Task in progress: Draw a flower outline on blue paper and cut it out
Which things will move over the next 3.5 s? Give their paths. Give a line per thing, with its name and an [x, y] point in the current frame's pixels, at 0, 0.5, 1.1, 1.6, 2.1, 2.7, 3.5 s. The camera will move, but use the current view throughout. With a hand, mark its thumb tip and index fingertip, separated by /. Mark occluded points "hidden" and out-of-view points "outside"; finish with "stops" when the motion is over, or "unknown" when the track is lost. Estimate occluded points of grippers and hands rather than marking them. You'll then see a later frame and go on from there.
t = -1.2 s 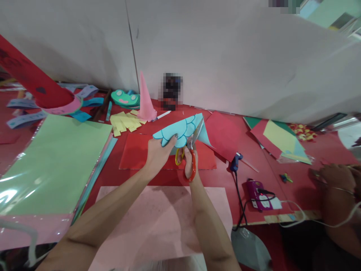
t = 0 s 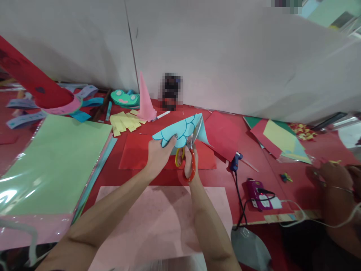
blue paper with drawn flower outline: [181, 131] [177, 130] [174, 129] [170, 127] [169, 128] [169, 129] [171, 132]
left hand: [175, 136]/[174, 143] [172, 132]/[170, 140] [169, 130]/[166, 136] [165, 127]/[163, 132] [176, 132]/[174, 133] [173, 132]/[172, 135] [174, 134]/[173, 138]
right hand: [185, 145]/[183, 146] [184, 146]/[182, 145] [183, 146]/[180, 146] [181, 147]/[178, 147] [180, 148]/[177, 147] [177, 150]/[176, 145] [180, 148]/[177, 148]

